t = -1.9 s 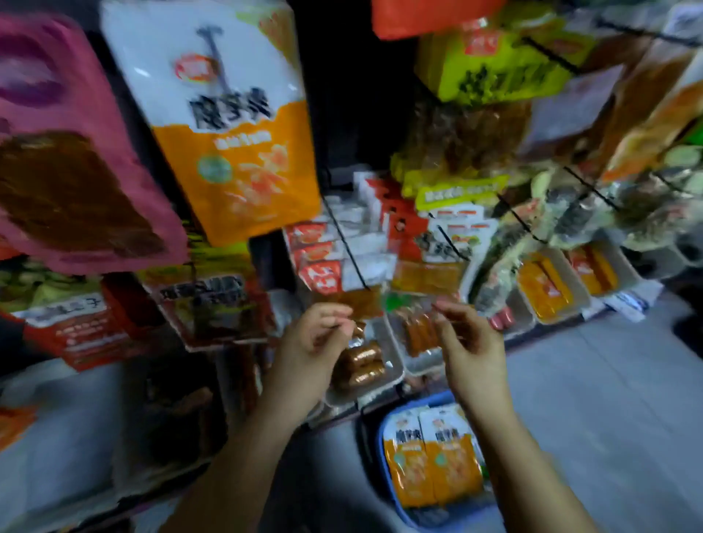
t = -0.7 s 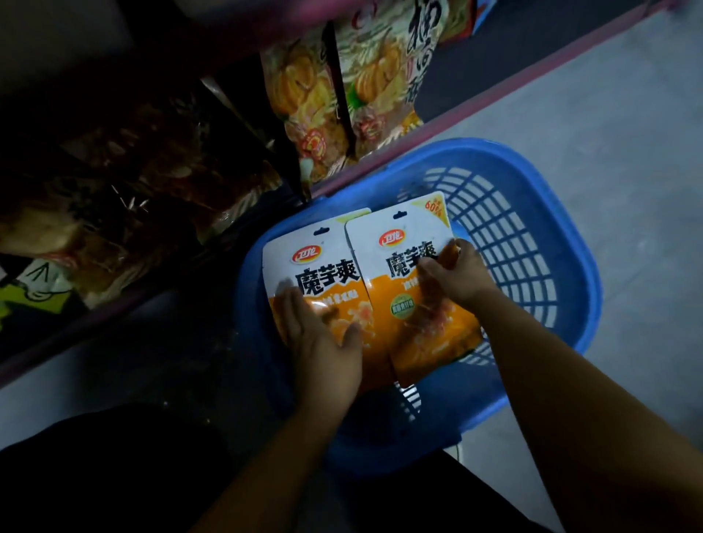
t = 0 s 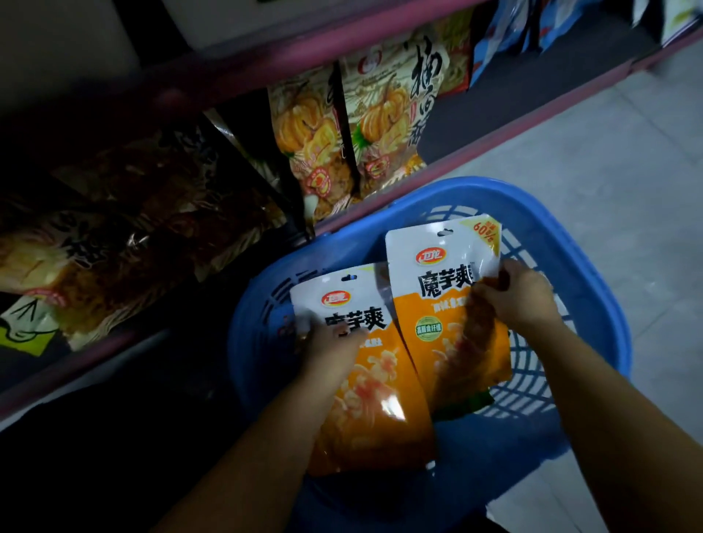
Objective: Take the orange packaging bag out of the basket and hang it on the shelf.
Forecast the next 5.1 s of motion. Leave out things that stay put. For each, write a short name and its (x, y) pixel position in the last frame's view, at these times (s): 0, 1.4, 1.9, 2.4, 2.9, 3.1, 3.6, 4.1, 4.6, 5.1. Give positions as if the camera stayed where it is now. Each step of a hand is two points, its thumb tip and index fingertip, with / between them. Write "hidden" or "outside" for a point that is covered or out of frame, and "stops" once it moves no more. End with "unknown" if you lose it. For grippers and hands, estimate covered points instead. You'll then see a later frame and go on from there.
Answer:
orange and white snack bag: (365, 371) (358, 238) hidden hidden hidden hidden hidden hidden hidden hidden
orange and white snack bag: (450, 311) (574, 268) hidden hidden hidden hidden hidden hidden hidden hidden
left hand: (363, 324)/(326, 309) (309, 227)/(341, 215) unknown
right hand: (476, 284)/(493, 282) (635, 209)/(638, 232) unknown

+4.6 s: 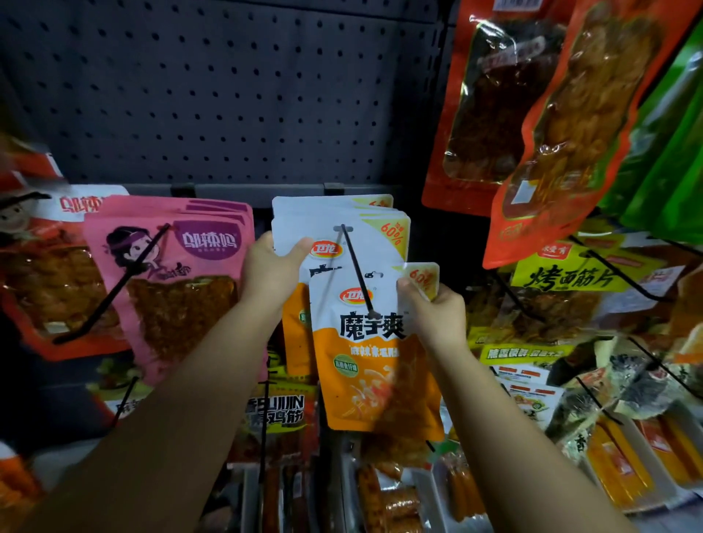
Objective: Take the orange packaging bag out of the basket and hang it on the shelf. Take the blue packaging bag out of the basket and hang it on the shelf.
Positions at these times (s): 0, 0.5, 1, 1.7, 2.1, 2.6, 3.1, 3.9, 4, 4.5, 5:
orange and white snack bag: (327, 269) (331, 314) (331, 314) (331, 314) (331, 314) hidden hidden hidden hidden hidden hidden
orange and white snack bag: (376, 349) (371, 375) (353, 438) (357, 386) (345, 332) (337, 296) (339, 295) (353, 357) stops
left hand: (306, 235)/(298, 231) (274, 326)/(293, 321) (295, 342)/(308, 329) (316, 300)/(316, 289) (305, 271)/(302, 268) (298, 241)/(293, 236) (293, 317)/(293, 323) outside outside outside outside
right hand: (402, 278)/(406, 294) (404, 318)/(409, 324) (409, 346)/(397, 357) (416, 307)/(406, 317) (402, 281)/(398, 295) (386, 249)/(388, 265) (388, 335)/(387, 345) outside outside outside outside

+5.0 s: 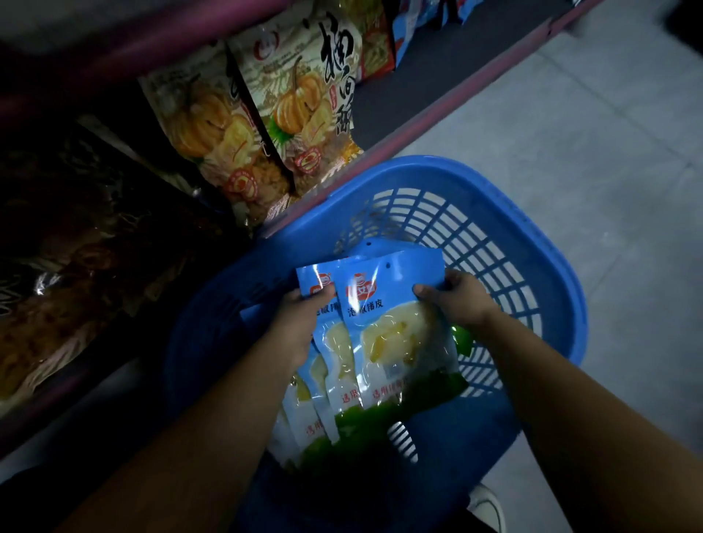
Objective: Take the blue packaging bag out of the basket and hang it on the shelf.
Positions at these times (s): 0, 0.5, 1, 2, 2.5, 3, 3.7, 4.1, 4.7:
blue pork skin snack bag: (401, 330) (593, 374) hidden hidden hidden hidden hidden hidden hidden
left hand: (335, 287)/(339, 289) (51, 225)/(15, 191) unknown
right hand: (414, 288)/(422, 282) (674, 160)/(644, 140) unknown

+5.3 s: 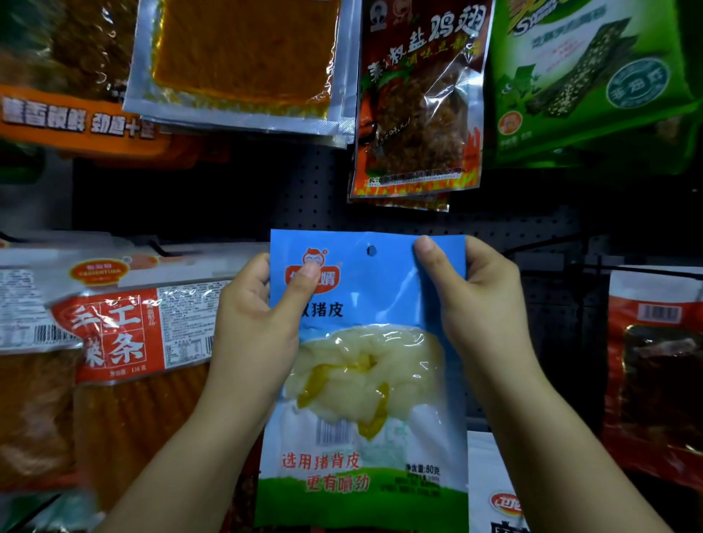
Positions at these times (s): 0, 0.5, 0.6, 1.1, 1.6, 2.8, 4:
blue pork skin snack bag: (366, 379) (366, 372) (363, 350) (368, 323) (370, 317) (370, 293) (370, 293)
left hand: (316, 266)/(322, 261) (322, 268)/(322, 273) (326, 262)/(320, 271) (333, 267)/(326, 266) (348, 325)/(319, 293) outside outside
right hand: (422, 236)/(418, 262) (414, 257)/(413, 261) (418, 274)/(440, 248) (403, 294)/(397, 266) (385, 341)/(410, 312) outside unknown

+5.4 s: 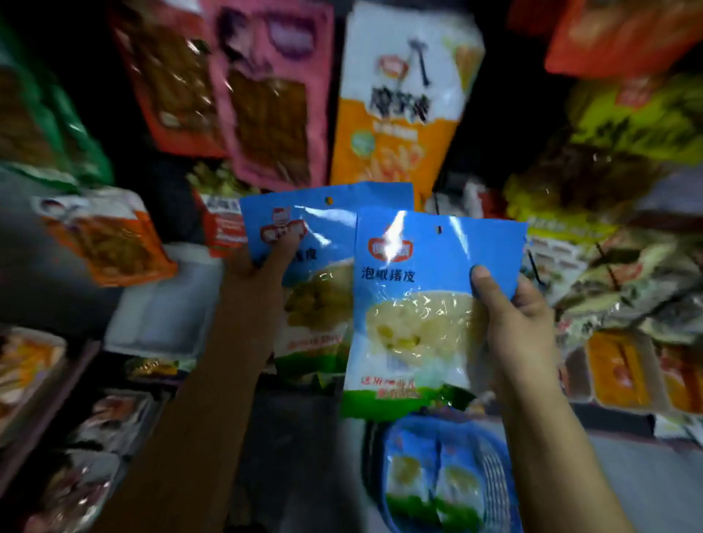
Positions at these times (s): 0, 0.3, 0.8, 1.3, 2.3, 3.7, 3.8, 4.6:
blue pork skin snack bag: (316, 286) (107, 90) outside outside outside outside outside outside
blue pork skin snack bag: (426, 316) (281, 141) outside outside outside outside outside outside
left hand: (300, 229)/(296, 223) outside outside unknown
right hand: (473, 268)/(464, 261) (350, 83)/(336, 83) outside outside outside outside outside outside

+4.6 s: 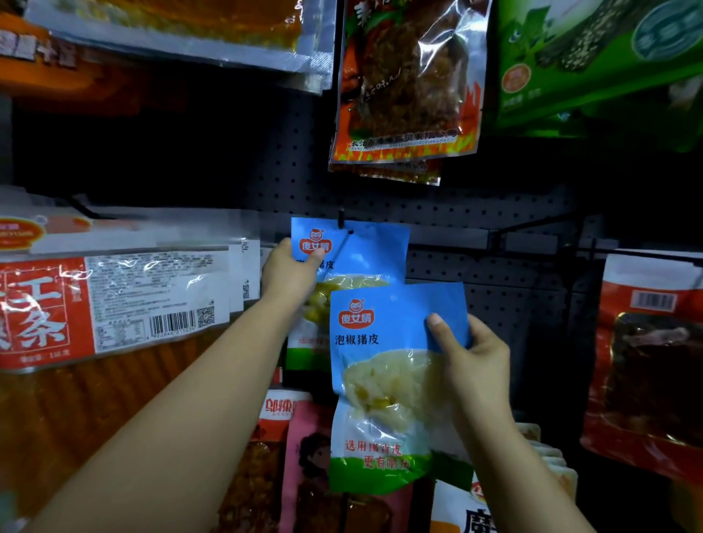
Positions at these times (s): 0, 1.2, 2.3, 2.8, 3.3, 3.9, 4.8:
blue pork skin snack bag: (399, 385) (338, 337) (342, 322) (343, 307) (350, 303) (347, 301) hidden
left hand: (318, 247)/(311, 246) (293, 204)/(306, 217) (309, 278)/(304, 287) (316, 264)/(313, 270) (317, 323)/(303, 310) (303, 427)/(297, 412) unknown
right hand: (431, 316)/(427, 316) (408, 223)/(392, 242) (400, 292)/(384, 316) (388, 277)/(395, 305) (383, 333)/(409, 362) (403, 404)/(406, 406) unknown

